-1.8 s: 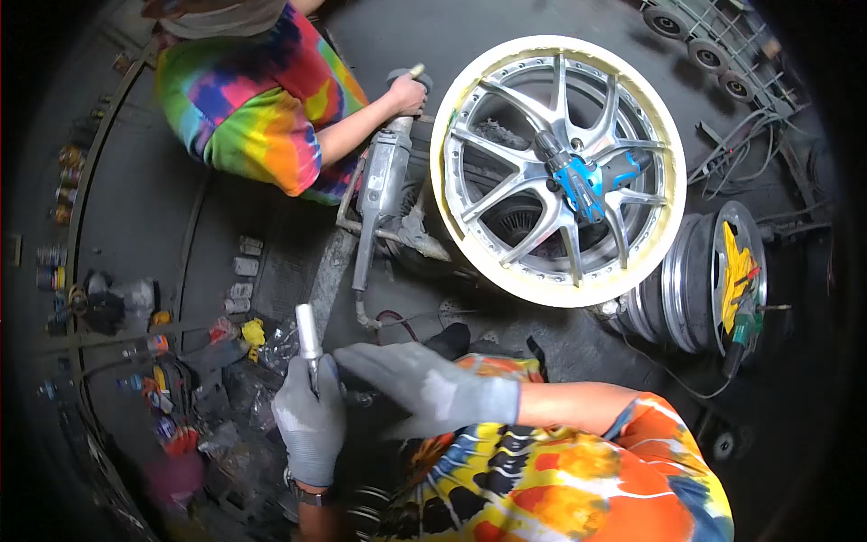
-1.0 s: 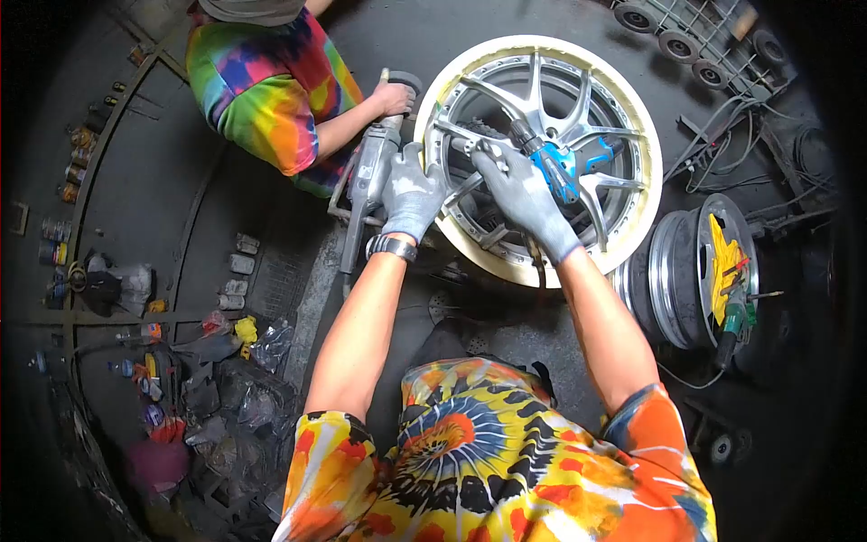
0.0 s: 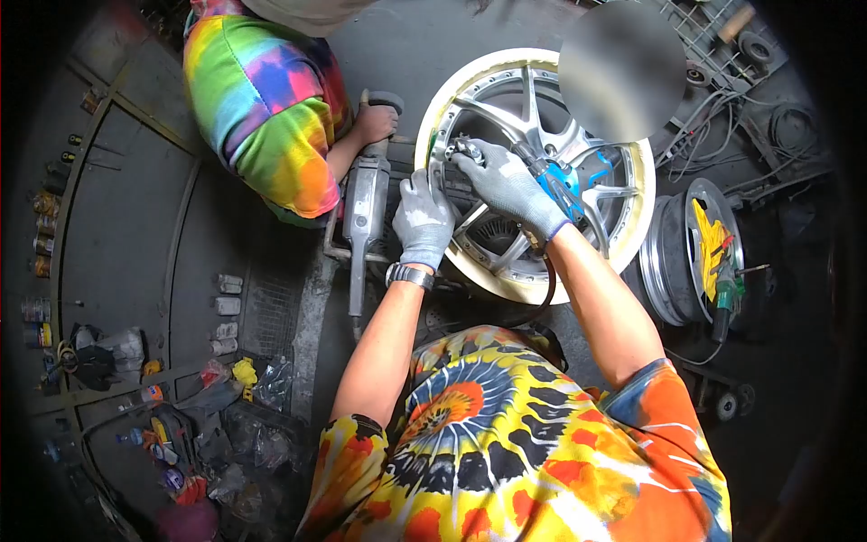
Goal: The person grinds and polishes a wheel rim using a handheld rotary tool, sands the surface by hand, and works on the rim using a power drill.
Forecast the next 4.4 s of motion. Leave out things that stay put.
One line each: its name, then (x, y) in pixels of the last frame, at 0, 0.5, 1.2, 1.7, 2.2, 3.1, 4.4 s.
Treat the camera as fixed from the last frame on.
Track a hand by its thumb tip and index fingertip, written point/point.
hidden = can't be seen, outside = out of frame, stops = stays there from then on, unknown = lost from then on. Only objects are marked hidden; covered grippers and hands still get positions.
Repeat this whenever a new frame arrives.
silver pneumatic die grinder: (465, 149) (473, 189) (479, 176) (499, 244) (344, 371) (333, 233) (337, 233)
left hand: (439, 185)/(426, 172) (435, 201)/(424, 173) (440, 189)/(425, 163) (434, 205)/(406, 184) (374, 392)/(359, 372) (338, 250)/(327, 240) (346, 260)/(331, 245)
right hand: (461, 153)/(463, 150) (469, 193)/(480, 200) (473, 186)/(477, 164) (503, 273)/(502, 234) (398, 407)/(370, 382) (518, 327)/(516, 320) (569, 313)/(565, 300)

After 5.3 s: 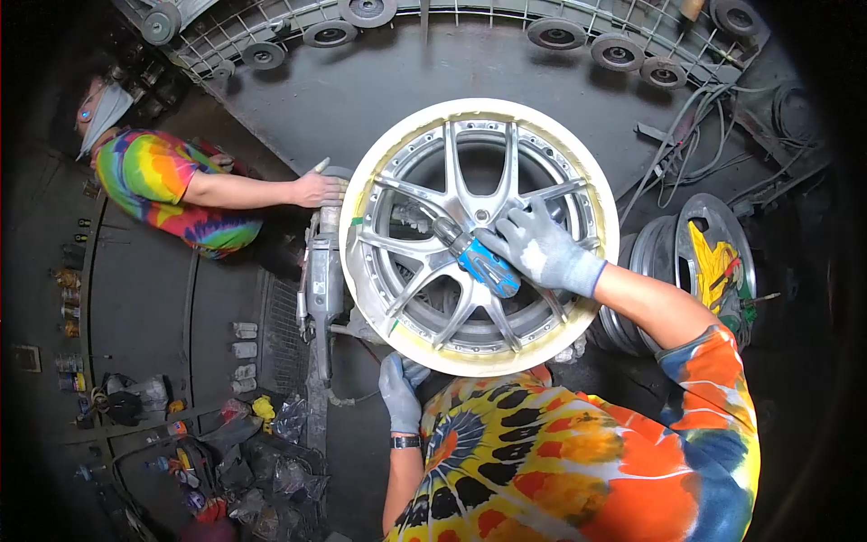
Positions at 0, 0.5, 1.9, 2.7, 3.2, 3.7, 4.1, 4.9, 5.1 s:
blue cordless drill: (484, 262) (482, 260) (611, 208) (598, 345) (600, 207) (594, 327) (627, 239) (657, 308) (695, 284)
alloy wheel rim with masking tape: (480, 237) (478, 238) (483, 239) (473, 235) (485, 242) (504, 233) (498, 236) (503, 247) (503, 247)
left hand: (392, 353)/(407, 347) (394, 346)/(412, 342) (365, 321)/(384, 323) (332, 204)/(342, 205) (343, 250)/(345, 260) (398, 138)/(401, 141) (371, 226)/(376, 235) (365, 214)/(360, 211) (341, 250)/(330, 243)
right hand: (516, 247)/(488, 225) (517, 252)/(497, 234) (614, 179)/(608, 182) (627, 330)/(623, 327) (628, 194)/(626, 190) (617, 314)/(615, 310) (647, 234)/(643, 230) (637, 325)/(652, 308) (683, 305)/(699, 287)

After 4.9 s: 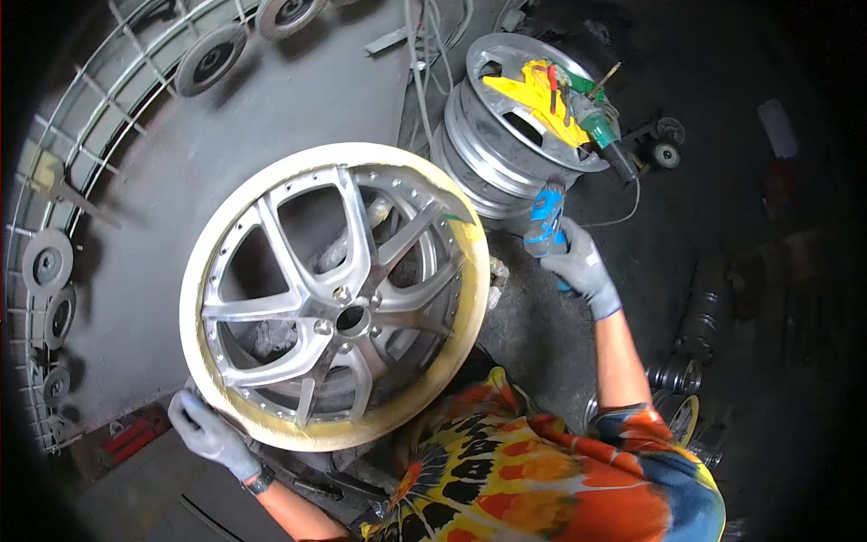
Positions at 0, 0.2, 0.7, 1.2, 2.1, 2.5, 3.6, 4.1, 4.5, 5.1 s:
blue cordless drill: (545, 224) (564, 158) (562, 142) (571, 149) stops
green angle grinder with long bit: (597, 126) (597, 126) (597, 126) (594, 120) (664, 134) (583, 284) (636, 364) (438, 415) (429, 353) (432, 297)
left hand: (185, 395)/(186, 390) (196, 440)/(191, 435) (330, 461)/(312, 459) (428, 378)/(420, 372) (498, 332)/(488, 316) (606, 326)/(548, 218) (610, 388)/(616, 316) (354, 418)/(420, 325) (441, 367)/(421, 337) (434, 317)/(446, 293)
right hand: (543, 253)/(545, 221) (576, 185)/(578, 153) (572, 164)/(568, 138) (604, 133)/(613, 116) (663, 173)/(658, 152) (601, 346)/(574, 304) (563, 427)/(586, 328) (457, 452)/(465, 346) (442, 406)/(443, 301) (428, 346)/(448, 262)

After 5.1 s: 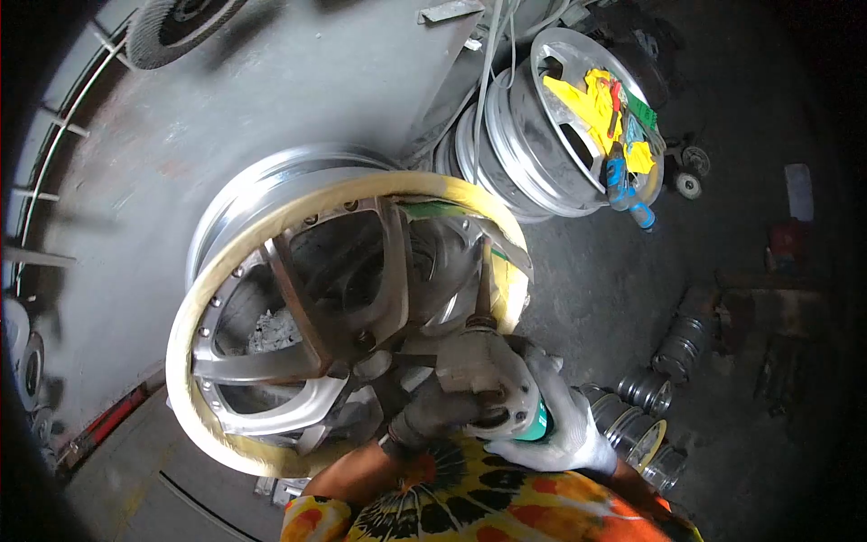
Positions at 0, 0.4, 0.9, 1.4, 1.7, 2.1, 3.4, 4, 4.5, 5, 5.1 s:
green angle grinder with long bit: (496, 386) (485, 386) (473, 390) (469, 388) (468, 388) (468, 389) (484, 385) (486, 387) (476, 376) (462, 380) (453, 379)
left hand: (492, 403)/(497, 365) (469, 408)/(483, 370) (439, 387)/(469, 366) (445, 386)/(467, 366) (465, 410)/(468, 369) (471, 410)/(468, 366) (482, 405)/(490, 376) (476, 398)/(491, 375) (443, 387)/(477, 355) (446, 374)/(475, 357) (440, 373)/(470, 355)
right hand: (497, 448)/(522, 355) (484, 443)/(514, 349) (474, 443)/(498, 355) (472, 443)/(496, 352) (474, 442)/(497, 353) (475, 441)/(497, 351) (481, 438)/(507, 341) (487, 441)/(510, 344) (480, 437)/(508, 339) (474, 425)/(491, 331) (467, 425)/(482, 332)

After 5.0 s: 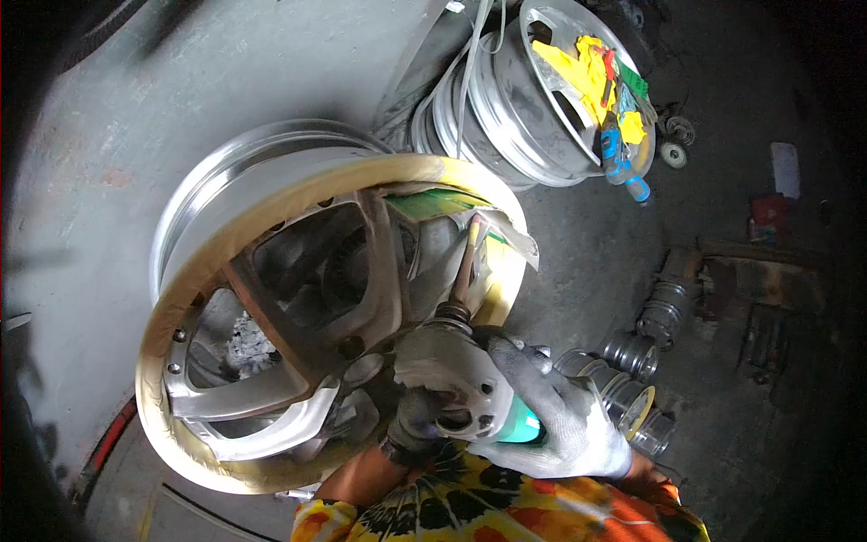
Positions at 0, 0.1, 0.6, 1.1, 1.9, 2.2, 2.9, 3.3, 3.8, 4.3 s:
green angle grinder with long bit: (465, 383) (454, 383) (453, 386) (459, 387) (464, 393) (456, 382) (460, 390) (471, 389) (556, 367) (599, 336)
left hand: (443, 372)/(472, 349) (437, 370)/(467, 348) (435, 361)/(468, 346) (436, 352)/(473, 347) (439, 361)/(469, 357) (432, 360)/(460, 351) (435, 373)/(463, 356) (445, 376)/(473, 354) (569, 394)/(568, 352) (614, 371)/(601, 325)
right hand: (486, 442)/(503, 344) (479, 442)/(493, 345) (474, 457)/(492, 351) (479, 456)/(501, 346) (487, 460)/(509, 358) (483, 450)/(504, 347) (489, 456)/(508, 357) (498, 450)/(511, 355) (537, 440)/(564, 324) (591, 343)/(570, 317)

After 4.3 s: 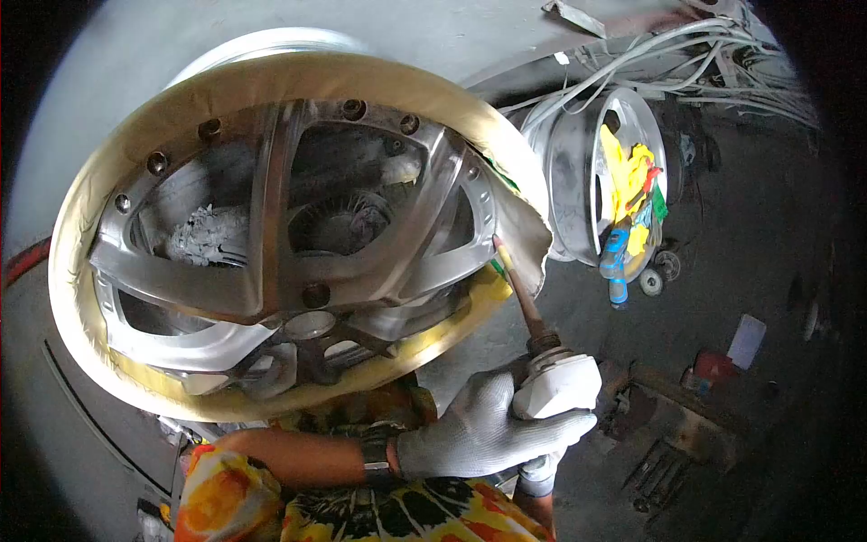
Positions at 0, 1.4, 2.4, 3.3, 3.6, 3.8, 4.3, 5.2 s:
green angle grinder with long bit: (557, 394) (570, 399) (578, 384) (577, 383) (576, 387) (576, 390) (575, 387) (578, 379)
left hand: (579, 425)/(572, 383) (600, 421)/(583, 378) (600, 408)/(593, 381) (610, 416)/(589, 380) (610, 412)/(588, 379) (609, 415)/(590, 382) (606, 409)/(588, 379) (601, 411)/(603, 376)

